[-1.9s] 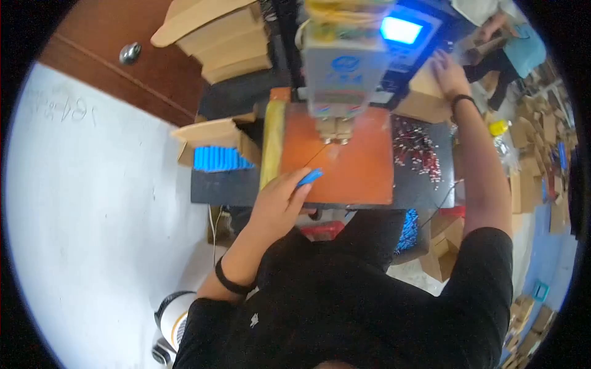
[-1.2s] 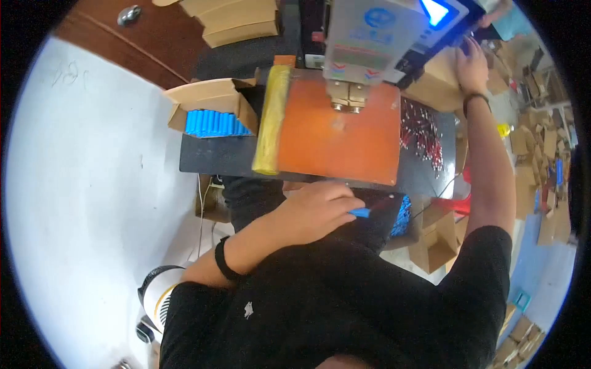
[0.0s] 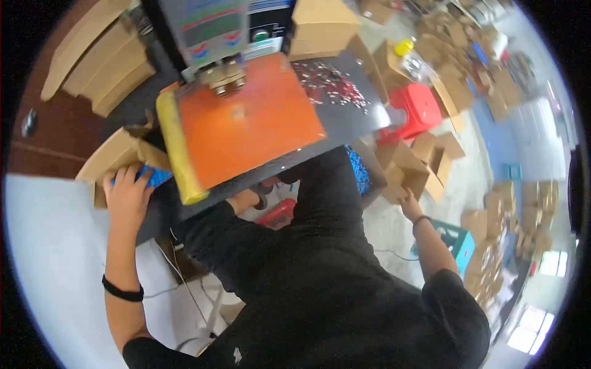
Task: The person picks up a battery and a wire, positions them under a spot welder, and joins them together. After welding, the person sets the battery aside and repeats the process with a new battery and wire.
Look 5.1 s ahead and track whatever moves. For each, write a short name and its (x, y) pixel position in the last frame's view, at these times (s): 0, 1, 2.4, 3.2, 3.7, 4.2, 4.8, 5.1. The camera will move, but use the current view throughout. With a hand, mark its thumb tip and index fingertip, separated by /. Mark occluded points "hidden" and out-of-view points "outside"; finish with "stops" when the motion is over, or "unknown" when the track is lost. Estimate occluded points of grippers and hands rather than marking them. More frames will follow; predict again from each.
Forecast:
blue cylindrical battery: hidden (229, 129) (242, 108) (241, 106) (236, 113) (244, 125) (243, 104) (239, 104)
red and black wire lead: hidden (361, 92) (301, 92) (299, 89) (285, 104) (281, 97) (271, 90) (268, 91)
left hand: (147, 189)/(147, 170) (220, 141)/(222, 119) (243, 118)/(236, 108) (242, 116)/(236, 106) (234, 126)/(233, 116) (244, 135)/(241, 117) (242, 114)/(234, 106) (243, 112)/(232, 105)
right hand: (399, 196)/(408, 187) (367, 94)/(368, 93) (328, 91)/(330, 82) (328, 87)/(331, 80) (307, 99)/(309, 90) (295, 92)/(295, 86) (282, 80)/(279, 78) (276, 82)/(276, 81)

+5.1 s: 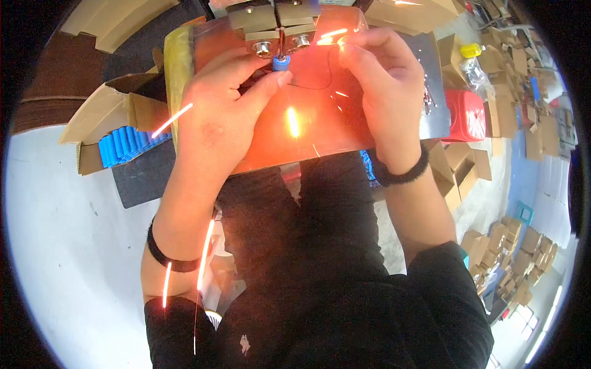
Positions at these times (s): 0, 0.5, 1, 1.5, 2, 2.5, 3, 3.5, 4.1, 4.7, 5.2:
blue cylindrical battery: (281, 64) (420, 117) hidden hidden hidden hidden hidden hidden hidden hidden hidden
blue cylindrical battery: hidden hidden hidden (243, 120) (303, 74) (275, 70) (269, 69) (275, 65) (281, 91) (277, 63) (279, 59)
red and black wire lead: hidden hidden hidden (415, 79) (435, 77) (373, 69) (370, 66) (361, 64) (347, 57) (324, 51) (324, 49)
left hand: (284, 78)/(269, 63) (181, 143)/(174, 137) (130, 149)/(129, 131) (239, 123)/(245, 103) (301, 89)/(295, 68) (285, 80)/(273, 65) (273, 84)/(266, 73) (282, 82)/(269, 72) (287, 109)/(279, 76) (281, 80)/(267, 64) (278, 75)/(268, 63)
right hand: (345, 49)/(345, 46) (462, 147)/(461, 143) (437, 165)/(441, 156) (428, 83)/(431, 82) (459, 96)/(460, 91) (420, 83)/(415, 79) (417, 80)/(413, 77) (408, 78)/(401, 73) (384, 77)/(385, 66) (352, 57)/(355, 55) (349, 60)/(355, 55)

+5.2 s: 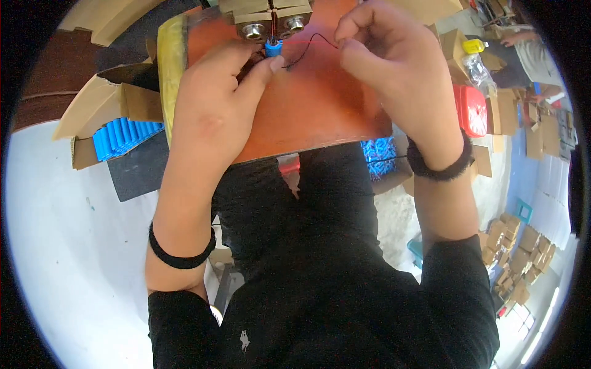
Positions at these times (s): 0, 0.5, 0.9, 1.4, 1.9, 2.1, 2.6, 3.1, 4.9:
blue cylindrical battery: (273, 49) (420, 160) hidden hidden hidden hidden hidden hidden hidden
red and black wire lead: (319, 37) (443, 157) hidden hidden hidden hidden hidden hidden hidden
blue cylindrical battery: hidden hidden hidden hidden (274, 75) (289, 69) (244, 79) (273, 55) (273, 51)
red and black wire lead: hidden hidden hidden hidden (410, 73) (378, 72) (371, 74) (359, 57) (362, 54)
left hand: (272, 64)/(262, 52) (157, 141)/(145, 133) (144, 133)/(143, 121) (145, 130)/(147, 116) (271, 91)/(264, 68) (290, 85)/(283, 61) (261, 80)/(250, 58) (278, 73)/(264, 60) (276, 68)/(261, 50)
right hand: (346, 49)/(352, 44) (462, 174)/(463, 168) (436, 127)/(439, 116) (421, 84)/(424, 82) (447, 90)/(452, 90) (421, 87)/(423, 81) (417, 86)/(416, 77) (406, 72)/(405, 64) (408, 70)/(407, 62)

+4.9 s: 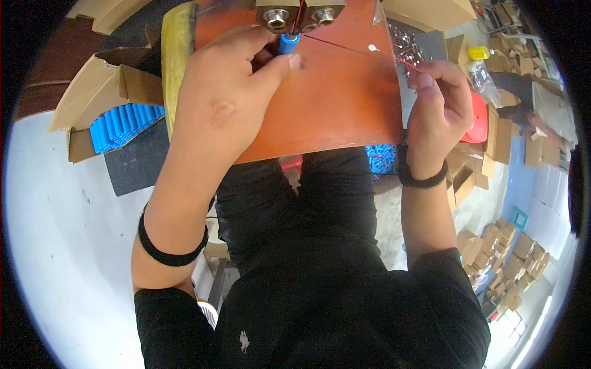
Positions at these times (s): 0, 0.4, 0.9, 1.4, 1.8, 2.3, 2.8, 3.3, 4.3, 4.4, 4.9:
blue cylindrical battery: (288, 44) (288, 44) (282, 80) (289, 50) (286, 47) (430, 112) hidden hidden hidden hidden hidden
red and black wire lead: (379, 55) (378, 56) (367, 80) (337, 62) (335, 61) hidden hidden hidden hidden hidden hidden
blue cylindrical battery: hidden hidden hidden hidden hidden hidden hidden (279, 73) (277, 64) (279, 59) (287, 46)
red and black wire lead: hidden hidden hidden hidden hidden hidden hidden (451, 100) (389, 73) (389, 74) (376, 65)
left hand: (291, 63)/(275, 42) (294, 62)/(277, 47) (291, 99)/(274, 74) (291, 69)/(278, 50) (292, 62)/(278, 49) (173, 136)/(165, 114) (129, 130)/(125, 112) (279, 88)/(273, 67) (281, 76)/(265, 62) (284, 73)/(269, 59) (292, 62)/(278, 47)
right hand: (424, 76)/(423, 68) (420, 76)/(420, 73) (404, 90)/(410, 90) (366, 55)/(362, 51) (354, 53)/(358, 50) (474, 147)/(469, 144) (438, 135)/(444, 124) (465, 95)/(467, 92) (429, 114)/(437, 105) (429, 114)/(436, 105) (420, 105)/(427, 98)

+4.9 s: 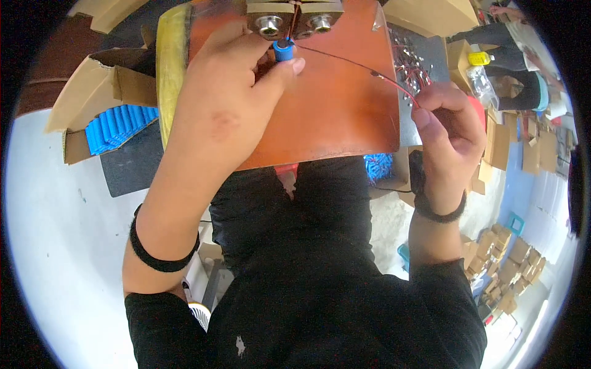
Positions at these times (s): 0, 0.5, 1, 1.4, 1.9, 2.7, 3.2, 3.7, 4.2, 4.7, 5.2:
blue cylindrical battery: (284, 52) (285, 52) (282, 78) (262, 66) (285, 57) (284, 54) (273, 76) (287, 48) (288, 48) (292, 47) (300, 52)
red and black wire lead: (374, 73) (369, 76) (350, 69) (401, 71) (371, 70) (367, 70) (340, 59) (337, 39) (337, 40) (340, 39) (368, 45)
left hand: (288, 68)/(274, 52) (298, 66)/(282, 53) (282, 104)/(278, 65) (275, 87)/(266, 54) (286, 79)/(271, 54) (287, 72)/(262, 58) (281, 88)/(270, 56) (294, 68)/(275, 54) (290, 66)/(268, 61) (293, 66)/(277, 51) (293, 117)/(279, 52)
right hand: (418, 115)/(425, 108) (410, 114)/(416, 108) (393, 97)/(397, 92) (437, 118)/(442, 110) (418, 111)/(423, 104) (412, 110)/(419, 101) (389, 84)/(389, 76) (363, 56)/(358, 51) (384, 76)/(385, 73) (388, 69)/(383, 68) (396, 97)/(386, 91)

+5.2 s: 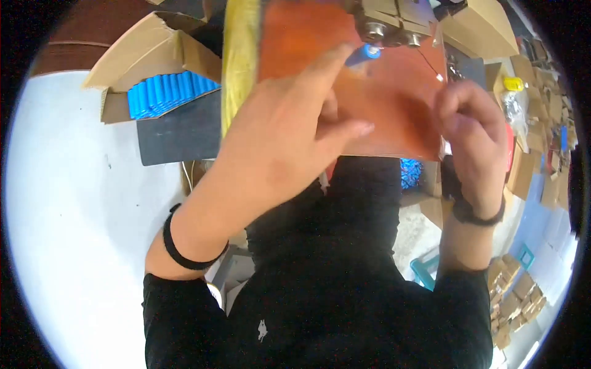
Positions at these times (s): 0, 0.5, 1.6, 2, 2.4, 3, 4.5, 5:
blue cylindrical battery: (364, 55) (412, 126) hidden hidden hidden hidden hidden hidden
red and black wire lead: (425, 60) (430, 140) hidden hidden hidden hidden hidden hidden
blue cylindrical battery: hidden hidden (183, 95) (357, 94) (345, 79) (346, 57) (345, 56) (342, 87)
red and black wire lead: hidden hidden (467, 132) (454, 144) (426, 116) (420, 96) (412, 100) (402, 99)
left hand: (350, 114)/(344, 52) (383, 133)/(381, 115) (183, 100)/(179, 73) (352, 111)/(351, 77) (330, 99)/(337, 67) (349, 77)/(333, 57) (348, 76)/(325, 56) (351, 112)/(349, 69)
right hand: (444, 110)/(435, 104) (406, 144)/(417, 100) (469, 138)/(472, 139) (463, 166)/(475, 164) (448, 156)/(462, 149) (447, 134)/(456, 128) (445, 132)/(453, 127) (431, 125)/(440, 118)

